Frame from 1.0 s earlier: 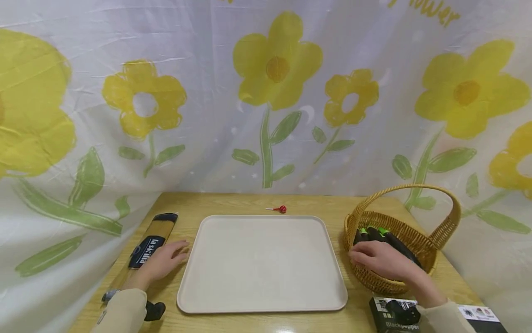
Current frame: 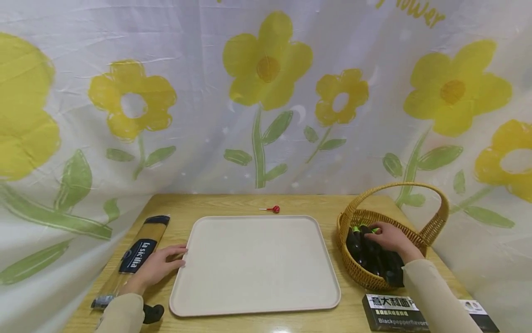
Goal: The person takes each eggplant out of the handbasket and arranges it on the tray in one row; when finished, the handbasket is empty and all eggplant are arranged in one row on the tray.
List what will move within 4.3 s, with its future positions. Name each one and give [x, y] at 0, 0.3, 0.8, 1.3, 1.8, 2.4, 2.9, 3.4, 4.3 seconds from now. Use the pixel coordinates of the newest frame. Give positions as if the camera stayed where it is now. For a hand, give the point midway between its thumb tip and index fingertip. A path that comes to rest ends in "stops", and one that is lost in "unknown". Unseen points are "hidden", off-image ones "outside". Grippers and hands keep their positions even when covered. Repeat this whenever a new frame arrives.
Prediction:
dark purple eggplant: [372, 245] [371, 247] [374, 247] [369, 266] [286, 263] [232, 255] [215, 256] stops
right hand: [359, 230] [358, 232] [360, 236] [356, 258] [275, 255] [223, 249] [207, 249] [206, 251] [259, 263]

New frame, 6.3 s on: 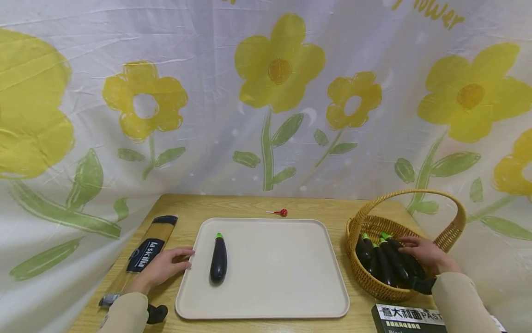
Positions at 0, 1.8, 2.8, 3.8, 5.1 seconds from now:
dark purple eggplant: [407, 260] [405, 259] [400, 260] [339, 275] [249, 259]
right hand: [390, 243] [388, 244] [385, 248] [326, 265] [239, 252]

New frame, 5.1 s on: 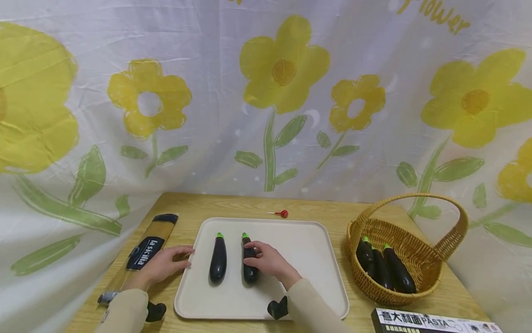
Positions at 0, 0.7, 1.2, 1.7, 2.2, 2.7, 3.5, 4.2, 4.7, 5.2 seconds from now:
dark purple eggplant: [249, 259] [240, 258] [235, 259] stops
right hand: [239, 252] [231, 251] [229, 254] [252, 262] [318, 261] [378, 236] [392, 246] [383, 256] [382, 256] [385, 250]

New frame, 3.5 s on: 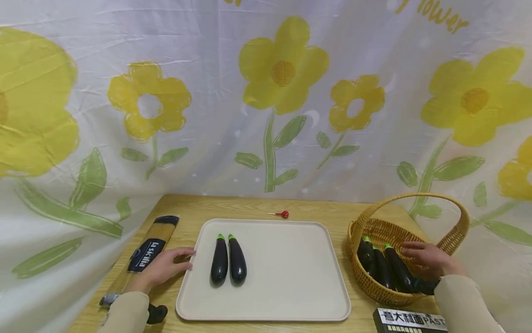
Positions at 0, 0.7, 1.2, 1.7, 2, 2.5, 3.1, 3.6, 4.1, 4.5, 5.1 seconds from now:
dark purple eggplant: [398, 268] [397, 268] [398, 268] [404, 262] [402, 261] [392, 280] [350, 290] [305, 275] [275, 263] [262, 262] [255, 261]
right hand: [393, 246] [385, 256] [384, 256] [386, 250] [385, 248] [376, 265] [335, 276] [291, 264] [264, 255] [250, 254] [244, 256]

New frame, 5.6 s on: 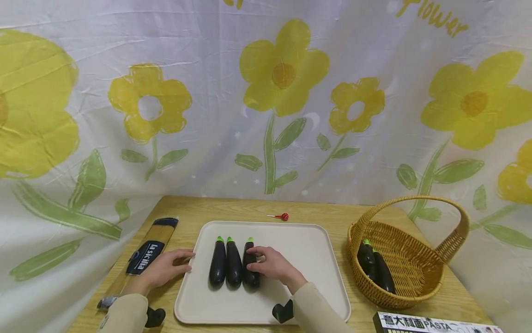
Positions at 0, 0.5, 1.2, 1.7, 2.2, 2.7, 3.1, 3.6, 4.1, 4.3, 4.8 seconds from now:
dark purple eggplant: [382, 272] [382, 272] [382, 272] [382, 272] [382, 272] [383, 272] [384, 272] [394, 270] stops
right hand: [241, 259] [246, 259] [341, 256] [379, 238] [380, 243] [373, 253] [370, 256] [378, 253] [378, 255] [378, 253] [378, 250]

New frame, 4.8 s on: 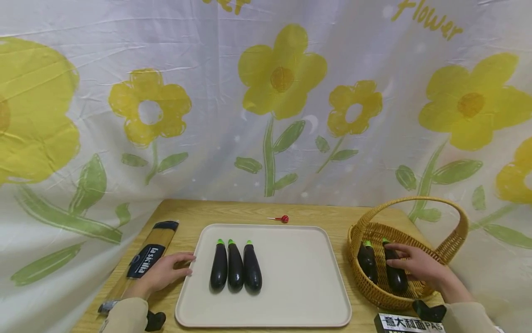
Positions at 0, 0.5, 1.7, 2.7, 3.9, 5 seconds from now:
dark purple eggplant: [395, 267] [395, 278] [286, 275] [266, 266] stops
right hand: [378, 251] [378, 262] [273, 263] [257, 256] [317, 270] [373, 243]

